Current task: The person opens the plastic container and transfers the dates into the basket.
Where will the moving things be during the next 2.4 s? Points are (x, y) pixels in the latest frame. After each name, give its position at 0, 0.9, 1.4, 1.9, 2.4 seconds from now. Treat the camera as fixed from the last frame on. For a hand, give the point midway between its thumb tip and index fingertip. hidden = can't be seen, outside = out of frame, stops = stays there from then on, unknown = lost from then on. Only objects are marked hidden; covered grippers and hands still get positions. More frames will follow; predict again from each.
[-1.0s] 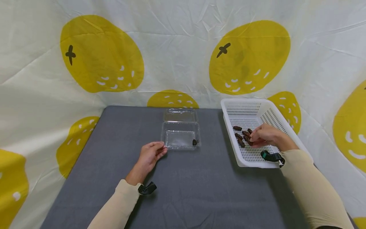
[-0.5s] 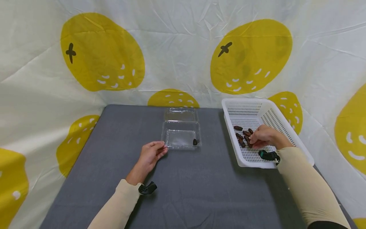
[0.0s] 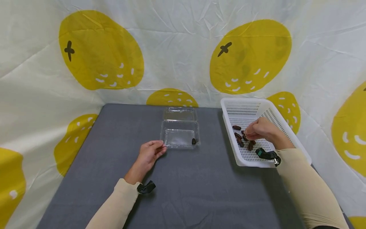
dark brown date: (194, 141) (194, 141) (194, 141) (187, 142) (182, 143)
right hand: (248, 132) (197, 132) (189, 133) (187, 133) (185, 142)

